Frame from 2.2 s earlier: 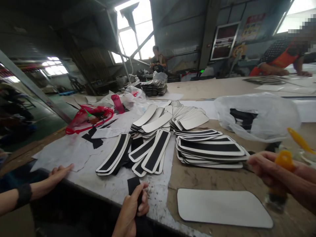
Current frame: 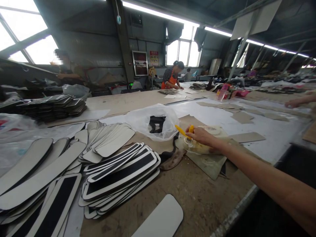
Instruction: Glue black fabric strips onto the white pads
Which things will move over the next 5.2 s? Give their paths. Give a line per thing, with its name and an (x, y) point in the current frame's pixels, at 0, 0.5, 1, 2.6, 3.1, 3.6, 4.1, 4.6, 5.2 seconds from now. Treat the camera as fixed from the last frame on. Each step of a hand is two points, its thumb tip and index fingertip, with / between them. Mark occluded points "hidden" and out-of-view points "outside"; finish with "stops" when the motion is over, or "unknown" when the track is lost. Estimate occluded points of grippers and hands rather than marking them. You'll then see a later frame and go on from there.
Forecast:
white pad: (158, 223) outside outside outside outside outside outside outside outside
yellow-handled glue brush: (190, 132) (195, 135) outside outside outside (184, 231) outside outside (167, 204)
right hand: (186, 134)/(186, 135) (193, 131)/(194, 133) outside outside outside outside outside outside (160, 227)/(169, 225)

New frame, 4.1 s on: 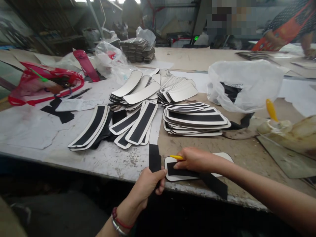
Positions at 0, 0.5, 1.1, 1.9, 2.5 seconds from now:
yellow-handled glue brush: (182, 158) (178, 157) (233, 155) (229, 154) (227, 154)
bunch of black fabric strips: (155, 160) (156, 157) (157, 158) (161, 157) (162, 156)
black fabric strip: (200, 175) (199, 173) (204, 167) (199, 166) (197, 166)
left hand: (169, 169)/(167, 178) (169, 168)/(167, 181) (169, 168)/(166, 183) (173, 166)/(168, 184) (174, 165)/(169, 184)
right hand: (177, 167)/(184, 170) (175, 165)/(179, 166) (221, 162)/(227, 167) (223, 159)/(227, 160) (221, 158)/(225, 159)

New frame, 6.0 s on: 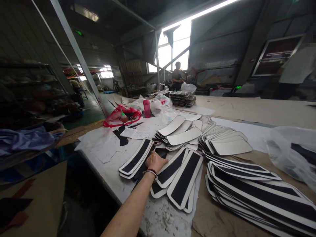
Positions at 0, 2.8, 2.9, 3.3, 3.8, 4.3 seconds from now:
bunch of black fabric strips: (160, 155) (161, 153) (160, 153) (156, 150) (174, 188) outside
left hand: (162, 156)/(157, 155) (163, 159)/(158, 155) (163, 158)/(158, 155) (158, 153)/(155, 151) (189, 213)/(177, 215) outside

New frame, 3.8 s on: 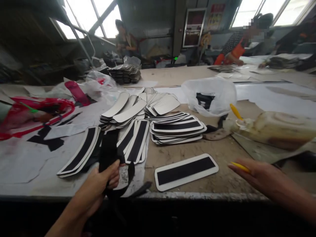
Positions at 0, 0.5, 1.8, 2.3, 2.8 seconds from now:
white pad: (187, 172) (186, 171) (185, 171) (186, 170) (180, 173)
yellow-handled glue brush: (245, 169) (225, 159) (239, 182) stops
bunch of black fabric strips: (109, 153) (145, 171) (138, 181) (134, 183) (133, 180)
left hand: (123, 161)/(120, 168) (158, 176)/(148, 190) (151, 182)/(149, 200) (151, 184)/(150, 197) (150, 179)/(148, 192)
right hand: (229, 165)/(237, 172) (215, 160)/(219, 165) (212, 167)/(226, 181) (217, 167)/(229, 179) (217, 165)/(231, 181)

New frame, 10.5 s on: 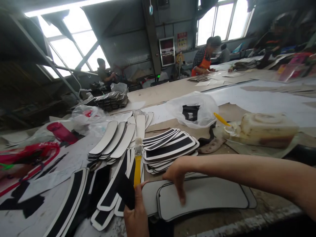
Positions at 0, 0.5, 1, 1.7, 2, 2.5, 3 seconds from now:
bunch of black fabric strips: (126, 191) (131, 195) (137, 199) (142, 186) (144, 186) (146, 187) (145, 191)
stack of plain white pads: (200, 196) (197, 203) (196, 206) (204, 201) (205, 208) (211, 206) (207, 201)
right hand: (190, 206)/(168, 188) (183, 217)/(162, 185) (176, 211)/(166, 185) outside/(174, 211) outside/(176, 216) outside/(176, 211) outside/(177, 203)

